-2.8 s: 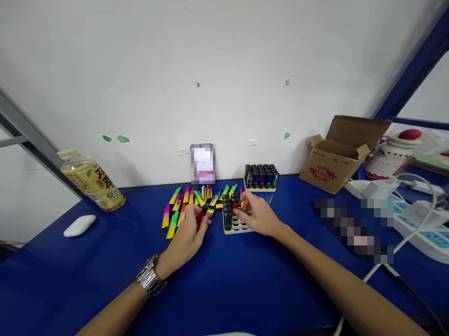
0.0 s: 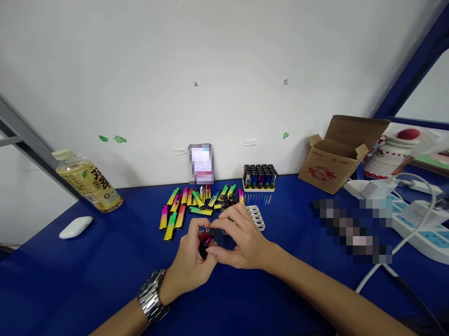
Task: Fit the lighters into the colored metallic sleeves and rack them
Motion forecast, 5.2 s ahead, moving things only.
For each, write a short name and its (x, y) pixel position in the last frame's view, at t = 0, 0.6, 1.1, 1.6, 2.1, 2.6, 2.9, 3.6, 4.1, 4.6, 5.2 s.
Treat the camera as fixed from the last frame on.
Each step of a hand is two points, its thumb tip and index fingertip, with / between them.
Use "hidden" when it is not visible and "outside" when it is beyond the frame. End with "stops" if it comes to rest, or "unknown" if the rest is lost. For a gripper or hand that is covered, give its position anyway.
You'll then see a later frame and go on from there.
pink-gold gradient lighter: (206, 239) (241, 203) (235, 209) (234, 209) (234, 209) (234, 209) (234, 209) hidden hidden hidden hidden
red-gold gradient lighter: (180, 217) hidden hidden (189, 208) (198, 226) (196, 228) (198, 229) (212, 241) (239, 213) (236, 214) (235, 214)
green-gold gradient lighter: (170, 226) (170, 226) (170, 226) (170, 226) (170, 226) (170, 226) (170, 226) (170, 226) (170, 226) (203, 222) (198, 214)
left hand: (216, 242)/(212, 229) (193, 218)/(192, 208) (196, 222)/(194, 220) (192, 215)/(192, 211) (208, 221)/(196, 240) (205, 223)/(195, 238) (209, 225)/(196, 238) (220, 248)/(216, 225) (186, 221)/(185, 207) (203, 224)/(200, 228) (198, 209)/(203, 217)
right hand: (210, 248)/(211, 230) (251, 198)/(249, 200) (236, 211)/(246, 219) (235, 214)/(243, 222) (234, 217)/(243, 223) (234, 217)/(243, 223) (234, 218)/(243, 223) (213, 243)/(216, 240) (243, 208)/(246, 213) (235, 217)/(241, 216) (235, 207)/(243, 226)

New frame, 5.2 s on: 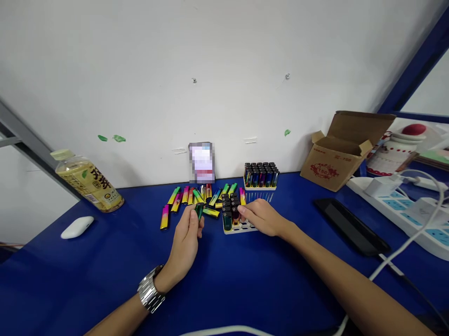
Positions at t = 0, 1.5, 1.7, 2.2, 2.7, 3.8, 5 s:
green-gold gradient lighter: (199, 214) (201, 229) (215, 239) (245, 217) (237, 216) stops
pink-gold gradient lighter: (165, 217) (165, 217) (165, 217) (167, 206) (168, 199) (198, 226) (216, 234)
left hand: (198, 209)/(204, 216) (215, 224)/(200, 237) (225, 242)/(215, 238) (176, 206)/(168, 206) (173, 205)/(172, 205) (209, 222)/(197, 237) (220, 245)/(218, 238)
right hand: (236, 205)/(244, 225) (238, 213)/(251, 221) (219, 251)/(227, 236) (253, 209)/(253, 215) (235, 221)/(237, 200) (240, 202)/(236, 201) (220, 233)/(218, 228)

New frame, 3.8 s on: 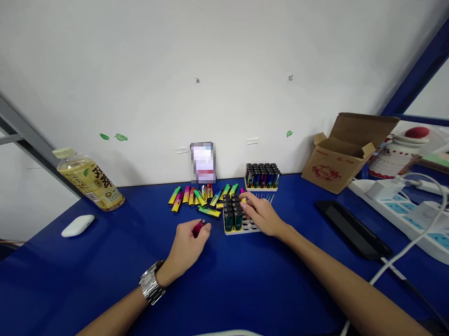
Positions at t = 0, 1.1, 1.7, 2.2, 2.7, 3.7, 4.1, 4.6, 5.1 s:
pink-gold gradient lighter: (199, 227) (218, 235) (245, 199) (243, 202) (244, 203) (241, 203) (241, 203) hidden hidden
pink-gold gradient lighter: (177, 202) (177, 202) (181, 207) (184, 211) (195, 210) (193, 220) (193, 222) (213, 234) (244, 204)
left hand: (210, 222)/(197, 238) (221, 246)/(219, 238) (184, 209)/(179, 193) (179, 221)/(181, 221) (203, 208)/(202, 217) (202, 216)/(190, 229) (204, 217)/(191, 229) (218, 242)/(216, 222) (177, 206)/(176, 197)
right hand: (241, 203)/(237, 201) (221, 234)/(220, 229) (247, 196)/(244, 195) (243, 201)/(241, 197) (241, 200)/(241, 198) (239, 202)/(240, 207) (239, 203)/(237, 200) (219, 233)/(216, 229) (250, 203)/(249, 205)

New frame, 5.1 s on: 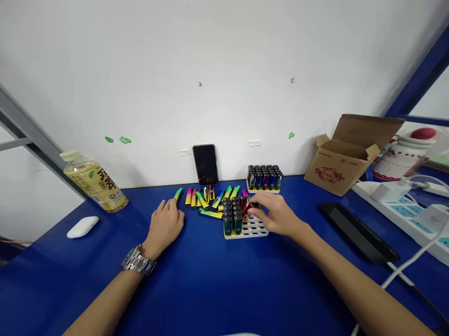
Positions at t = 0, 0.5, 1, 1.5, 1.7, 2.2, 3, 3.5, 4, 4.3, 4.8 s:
green-gold gradient lighter: (177, 195) (180, 207) (193, 211) (188, 218) (188, 219) (189, 219) (195, 219) (203, 229) (235, 220) (255, 205) (245, 213)
pink-gold gradient lighter: (189, 196) (189, 196) (189, 196) (189, 196) (189, 196) (189, 196) (189, 196) (189, 196) (189, 196) (189, 196) (186, 207)
left hand: (179, 208)/(178, 199) (175, 217)/(175, 219) (201, 212)/(197, 215) (203, 209)/(196, 225) (204, 211)/(195, 226) (204, 213)/(195, 229) (205, 215)/(196, 227) (211, 228)/(202, 234) (214, 232)/(215, 213) (188, 207)/(192, 194) (184, 212)/(184, 210)
right hand: (252, 206)/(251, 208) (247, 206)/(244, 206) (243, 211)/(244, 196) (227, 174)/(212, 163) (223, 171)/(210, 156) (251, 186)/(248, 176) (250, 208)/(245, 203) (244, 220)/(242, 208) (255, 218)/(251, 213) (269, 198)/(266, 195) (254, 211)/(243, 206)

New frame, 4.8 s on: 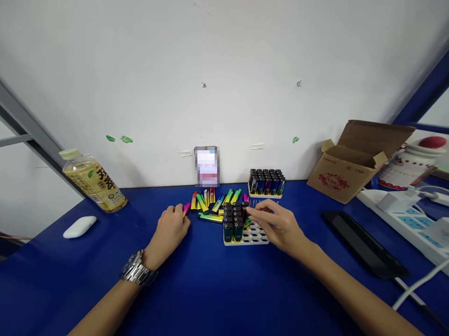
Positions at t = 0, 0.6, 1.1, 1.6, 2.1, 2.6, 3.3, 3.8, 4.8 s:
pink-gold gradient lighter: (186, 209) (190, 214) (195, 229) (196, 229) (197, 229) (199, 229) (237, 241) (252, 223) (247, 226)
red-gold gradient lighter: (194, 201) (194, 201) (194, 201) (194, 201) (194, 201) (194, 201) (194, 201) (192, 204) (187, 213)
left hand: (184, 214)/(184, 213) (198, 212)/(195, 219) (207, 224)/(193, 237) (208, 226)/(194, 237) (207, 227)/(195, 236) (208, 226)/(195, 236) (221, 255)/(220, 235) (195, 214)/(192, 206) (198, 209)/(192, 219)
right hand: (257, 217)/(245, 212) (252, 213)/(246, 206) (253, 216)/(244, 211) (252, 217)/(244, 212) (252, 218)/(244, 212) (253, 217)/(244, 208) (253, 243)/(246, 235) (261, 220)/(256, 220) (249, 220)/(257, 232)

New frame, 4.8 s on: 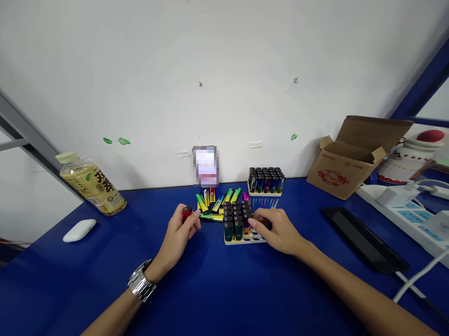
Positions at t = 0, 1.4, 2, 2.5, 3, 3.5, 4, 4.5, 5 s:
red-gold gradient lighter: (187, 214) (197, 229) (198, 231) (228, 265) (262, 217) (248, 228) stops
green-gold gradient lighter: (212, 217) (212, 217) (212, 217) (212, 217) (212, 217) (213, 223) (202, 219) (198, 210) (192, 223)
left hand: (198, 209)/(192, 219) (206, 228)/(197, 237) (210, 228)/(198, 235) (233, 272)/(227, 242) (205, 226)/(211, 211) (207, 229)/(206, 228) (204, 214)/(200, 213) (198, 210)/(202, 212) (204, 214)/(193, 235)
right hand: (249, 219)/(257, 231) (247, 223)/(255, 233) (249, 221)/(256, 229) (232, 275)/(233, 266) (269, 216)/(268, 219) (249, 232)/(254, 214) (257, 212)/(253, 207) (254, 215)/(250, 210) (253, 216)/(249, 214)

